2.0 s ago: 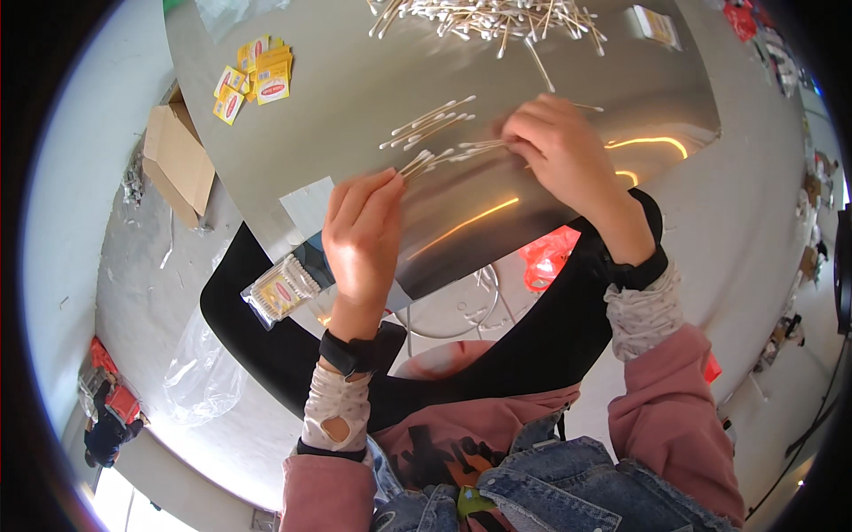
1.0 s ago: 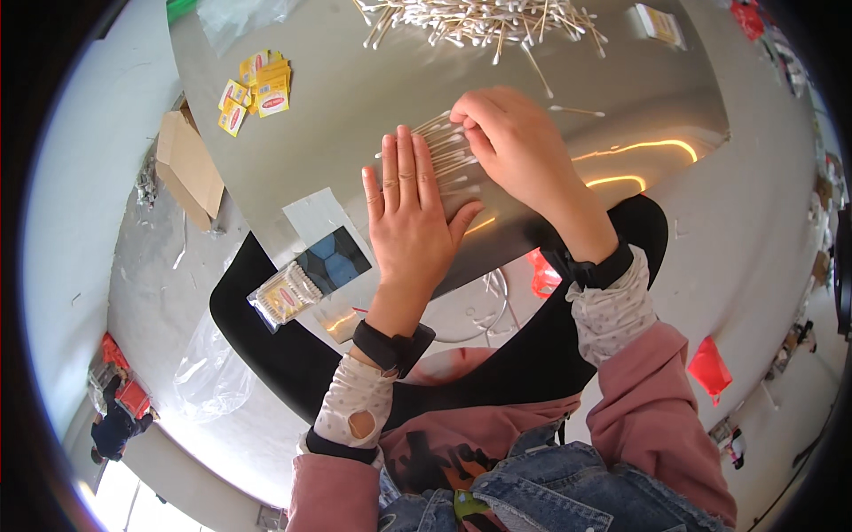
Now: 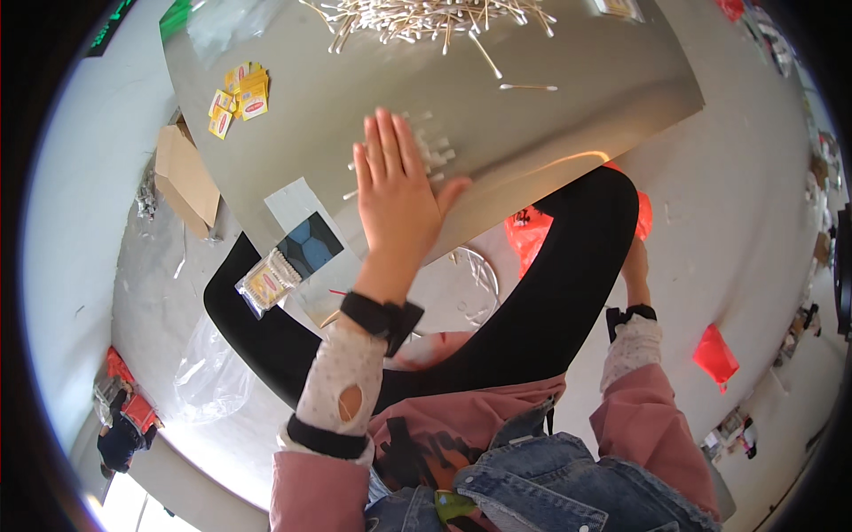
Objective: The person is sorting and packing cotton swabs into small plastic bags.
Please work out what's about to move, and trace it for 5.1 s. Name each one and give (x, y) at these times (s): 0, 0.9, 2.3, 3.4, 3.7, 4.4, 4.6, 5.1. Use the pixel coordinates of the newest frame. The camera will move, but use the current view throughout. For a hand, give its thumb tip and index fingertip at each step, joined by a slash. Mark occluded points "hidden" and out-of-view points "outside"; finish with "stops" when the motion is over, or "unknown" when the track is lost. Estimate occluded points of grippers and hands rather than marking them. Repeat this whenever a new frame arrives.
bunch of cotton swabs: (415, 149) (398, 153) (402, 154) (398, 153) stops
single cotton swab: hidden hidden hidden (489, 172) (516, 219) hidden hidden hidden
left hand: (465, 177)/(392, 119) (356, 202)/(351, 191) (458, 201)/(390, 145) (442, 203)/(385, 150) (451, 242)/(428, 188) (466, 252)/(445, 196) (465, 234)/(438, 178) (306, 178)/(288, 156)
right hand: (619, 236)/(620, 235) (438, 230)/(428, 221) (456, 153)/(443, 140) (510, 199)/(511, 189) (523, 240)/(517, 225) (651, 259)/(649, 228) (637, 272)/(634, 258) (606, 106)/(582, 86)

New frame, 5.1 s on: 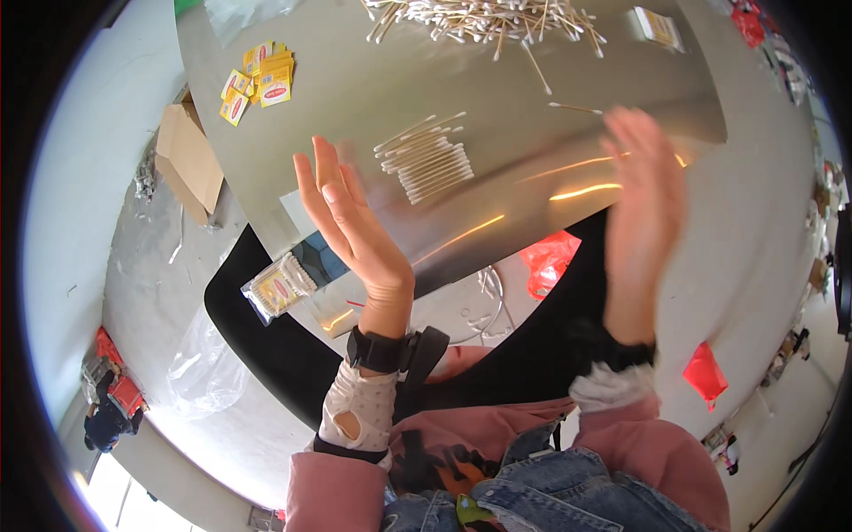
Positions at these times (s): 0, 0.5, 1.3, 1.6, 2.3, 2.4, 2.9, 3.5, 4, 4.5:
left hand: (330, 182)/(305, 152) (342, 170)/(311, 141) (482, 189)/(406, 131) (485, 190)/(409, 134) (407, 233)/(339, 178) (409, 255)/(351, 201) (453, 270)/(378, 217) (497, 265)/(450, 209) (501, 264)/(456, 205) (501, 256)/(445, 190)
right hand: (655, 144)/(630, 116) (493, 94)/(462, 63) (466, 108)/(461, 78) (425, 115)/(423, 102) (657, 281)/(656, 274) (643, 276)/(642, 271) (532, 122)/(521, 108) (451, 185)/(455, 179) (446, 181)/(450, 172) (660, 185)/(667, 181)

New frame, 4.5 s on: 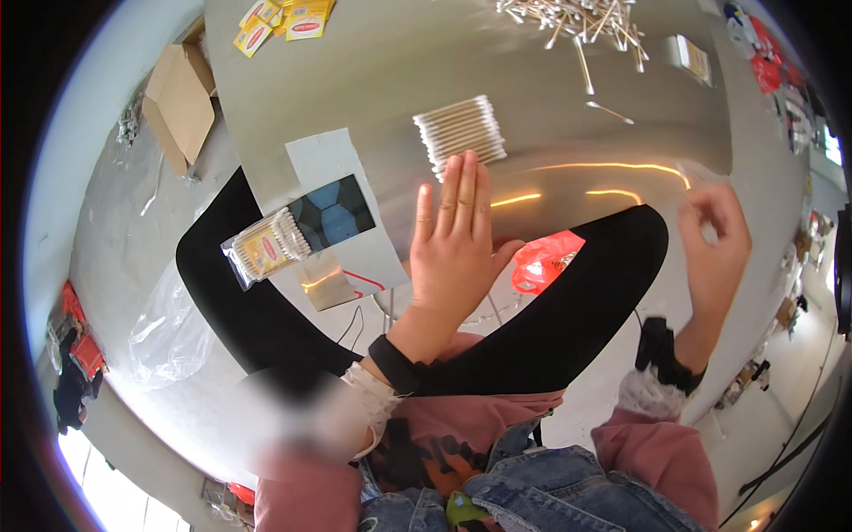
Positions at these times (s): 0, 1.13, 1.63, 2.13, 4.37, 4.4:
bunch of cotton swabs: (459, 134) (471, 132) hidden hidden (477, 145) (477, 144)
left hand: (517, 243)/(478, 166) (511, 182)/(459, 99) unknown
right hand: (684, 205)/(692, 202) (531, 144)/(518, 148) (532, 136)/(520, 140) (527, 133)/(517, 134) (495, 81)/(500, 78) (499, 77)/(504, 74)

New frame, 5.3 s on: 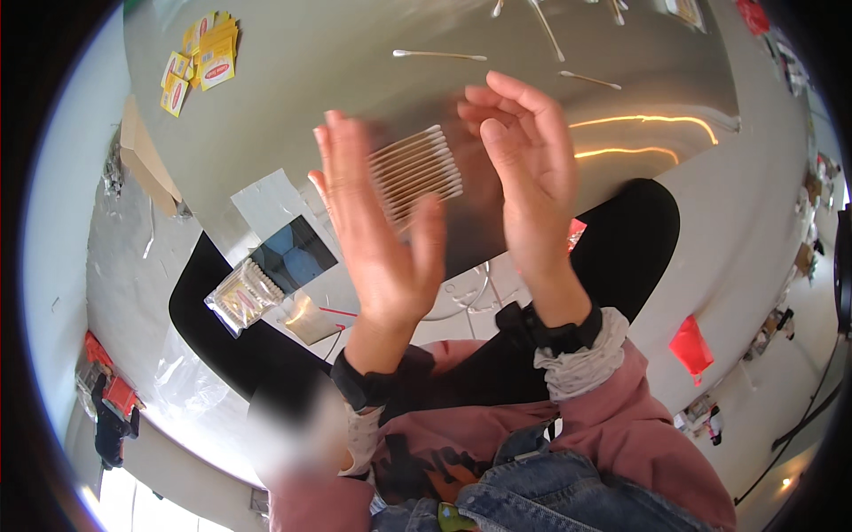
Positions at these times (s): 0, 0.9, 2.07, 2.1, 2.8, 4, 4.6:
bunch of cotton swabs: (415, 173) (415, 178) (407, 177) (407, 177) (414, 188) (325, 228) (329, 221)
right hand: (518, 115)/(499, 70) (452, 186)/(448, 162) (704, 222)/(700, 203) (728, 210)/(721, 185) (463, 134)/(443, 92) (319, 169)/(289, 122) (317, 161)/(277, 125)

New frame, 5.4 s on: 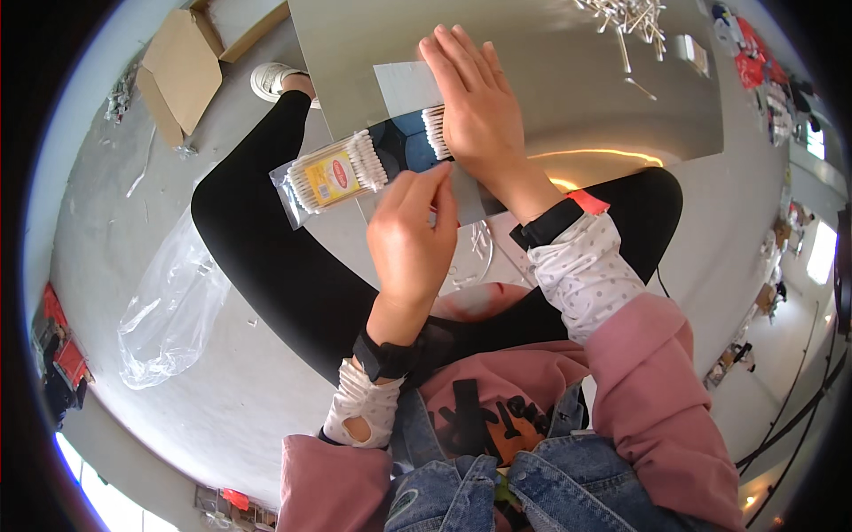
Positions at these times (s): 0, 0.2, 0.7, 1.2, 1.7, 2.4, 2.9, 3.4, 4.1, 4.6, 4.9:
bunch of cotton swabs: (438, 132) (435, 130) (443, 134) (470, 131) (471, 126) (438, 134) (453, 133) (466, 127) (455, 129) stops
single cotton swab: hidden hidden hidden hidden hidden hidden hidden hidden (513, 200) (588, 260) (676, 255)
left hand: (439, 182)/(441, 164) (403, 171)/(388, 123) (477, 182)/(434, 108) (505, 177)/(456, 97) (414, 153)/(364, 95) (360, 209)/(346, 156) (455, 197)/(452, 191) (450, 157)/(447, 152) (489, 212)/(489, 205) (544, 272)/(554, 259) (457, 165)/(459, 144)
right hand: (449, 86)/(431, 44) (445, 85)/(433, 43) (447, 76)/(449, 35) (557, 131)/(560, 102) (550, 110)/(533, 78) (449, 88)/(477, 43) (556, 124)/(565, 94) (538, 169)/(550, 132) (531, 192)/(520, 183) (623, 251)/(613, 245) (695, 268)/(689, 258)

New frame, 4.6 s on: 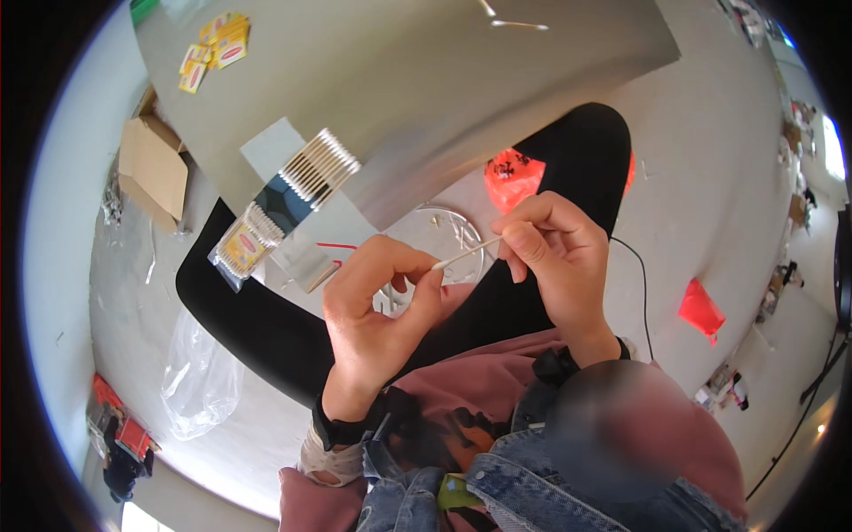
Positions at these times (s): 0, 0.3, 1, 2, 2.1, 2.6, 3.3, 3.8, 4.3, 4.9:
bunch of cotton swabs: (319, 168) (319, 168) (319, 168) (316, 174) (312, 176) (310, 181) (313, 184) (314, 180) (310, 176) (308, 184)
single cotton swab: (470, 251) (647, 198) hidden hidden hidden hidden hidden hidden hidden hidden
left hand: (429, 276)/(430, 262) (298, 212)/(302, 191) (328, 234)/(331, 223) (249, 190)/(245, 160) (245, 189)/(248, 152) (258, 186)/(257, 152) (328, 221)/(271, 187) (280, 195)/(243, 168) (241, 183)/(242, 148) (245, 191)/(238, 158)
right hand: (508, 228)/(498, 224) (675, 207)/(666, 197) (537, 21)/(534, 13) (318, 127)/(303, 113) (316, 124)/(302, 99) (312, 137)/(296, 100) (307, 145)/(286, 108) (309, 144)/(287, 107) (304, 146)/(286, 109) (309, 136)/(291, 96)

